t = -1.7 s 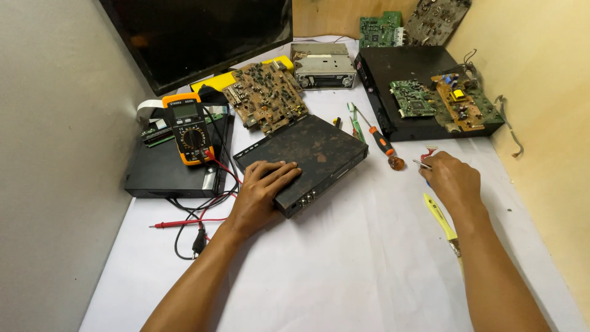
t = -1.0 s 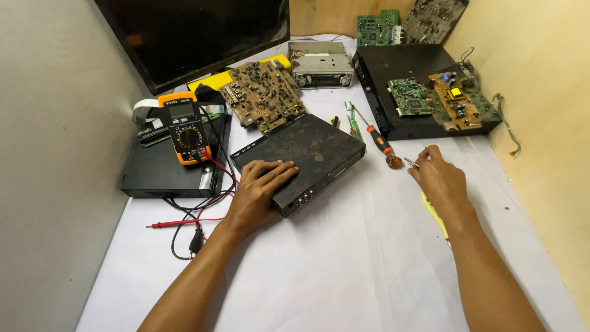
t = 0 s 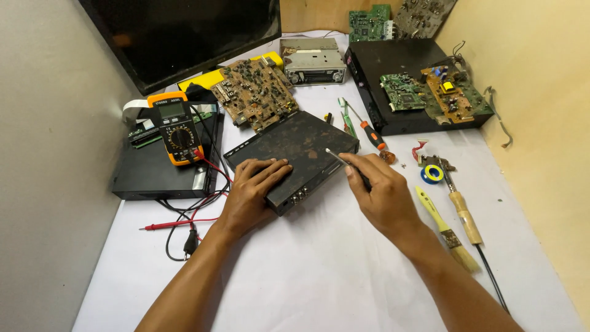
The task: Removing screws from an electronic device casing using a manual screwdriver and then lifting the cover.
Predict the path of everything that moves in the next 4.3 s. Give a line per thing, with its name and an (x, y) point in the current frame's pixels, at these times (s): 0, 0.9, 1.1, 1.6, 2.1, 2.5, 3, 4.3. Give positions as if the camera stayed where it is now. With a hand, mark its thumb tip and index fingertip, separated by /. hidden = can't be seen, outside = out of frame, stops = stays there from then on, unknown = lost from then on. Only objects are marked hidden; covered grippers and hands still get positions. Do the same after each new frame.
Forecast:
black-handled screwdriver: (352, 169) (410, 160) (403, 147) (371, 179) (367, 178) (356, 184) (350, 188) (342, 185)
blue and yellow solder spool: (431, 173) (406, 159) (401, 146) stops
right hand: (348, 167)/(339, 156) (409, 165)/(413, 161) (407, 151)/(409, 147) (371, 172)/(371, 171) (361, 172)/(364, 179) (356, 184)/(349, 179) (349, 189)/(342, 183) (346, 184)/(342, 181)

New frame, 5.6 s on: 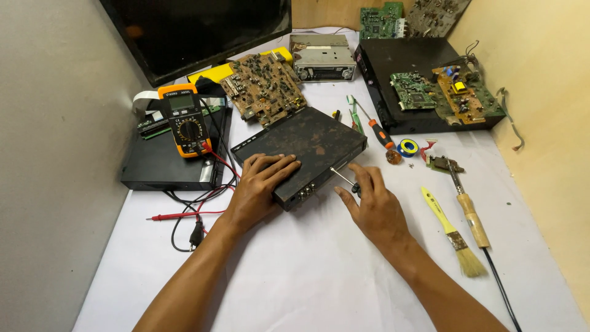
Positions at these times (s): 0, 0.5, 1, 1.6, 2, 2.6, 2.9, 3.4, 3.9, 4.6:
black-handled screwdriver: (352, 185) (352, 183) (349, 178) (353, 181) (347, 181) (350, 174) (348, 173) (342, 174) stops
right hand: (338, 187)/(350, 170) (343, 183)/(352, 170) (348, 183)/(354, 174) (349, 183)/(352, 174) (348, 180)/(349, 178) (338, 178)/(350, 184) (334, 172)/(341, 168) stops

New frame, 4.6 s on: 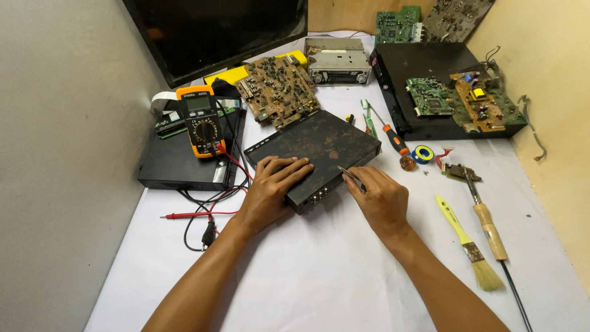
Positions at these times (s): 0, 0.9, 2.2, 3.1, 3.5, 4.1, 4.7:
black-handled screwdriver: (355, 180) (369, 189) (367, 186) stops
right hand: (345, 175)/(350, 171) (363, 191)/(363, 180) (352, 191)/(371, 173) (361, 189)/(372, 184) (363, 188)/(372, 180) (364, 192)/(362, 186) (362, 191)/(373, 179)

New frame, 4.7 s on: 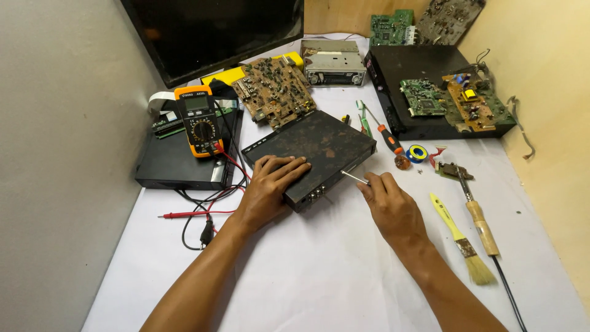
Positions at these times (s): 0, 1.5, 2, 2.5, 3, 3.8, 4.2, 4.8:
black-handled screwdriver: (363, 183) (352, 180) (415, 172) (417, 171) (335, 227) (322, 229) stops
left hand: (305, 191)/(309, 166) (304, 192)/(310, 165) (306, 191)/(309, 165) (305, 190)/(309, 165) (291, 179)/(308, 165) stops
right hand: (359, 189)/(369, 177) (342, 175)/(348, 171) (414, 176)/(416, 171) (412, 168)/(418, 164) (331, 227)/(329, 226) (322, 233)/(313, 223) stops

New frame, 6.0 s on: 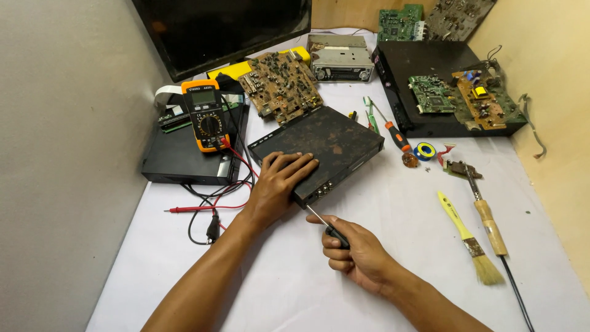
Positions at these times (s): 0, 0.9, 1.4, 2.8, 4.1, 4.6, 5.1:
right hand: (330, 217)/(306, 218) (328, 225)/(313, 227) (333, 222)/(319, 226) (327, 220)/(317, 205) (342, 212)/(328, 215) (338, 211)/(324, 210) (327, 216)/(321, 207)

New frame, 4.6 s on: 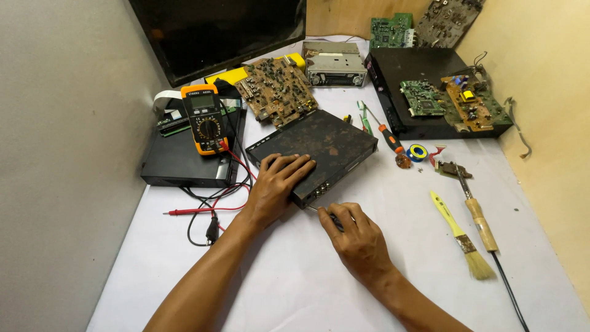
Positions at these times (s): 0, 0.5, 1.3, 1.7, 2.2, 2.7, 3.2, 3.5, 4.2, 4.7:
rusty black DVD player: (313, 155) (313, 155) (313, 155) (313, 155) (313, 155) (313, 155) (313, 155) (314, 153) (352, 168) (337, 151)
black-handled screwdriver: (331, 218) (331, 219) (330, 217) (317, 217) (354, 204) (308, 211) (412, 160) (411, 156) (417, 194) (385, 198)
left hand: (299, 179)/(313, 162) (302, 179)/(314, 162) (300, 179)/(313, 162) (298, 179)/(314, 162) (310, 184)/(313, 162) (308, 182)/(315, 163) (308, 184)/(312, 162) (305, 181)/(315, 163) (309, 170)/(326, 159) (304, 148)/(310, 145)
right hand: (335, 211)/(321, 210) (324, 216)/(318, 207) (314, 217)/(321, 205) (321, 209)/(325, 220) (350, 207)/(348, 201) (305, 209)/(313, 209) (412, 168)/(421, 166) (415, 161)/(418, 156) (396, 167)/(394, 173) (367, 159)/(367, 175)

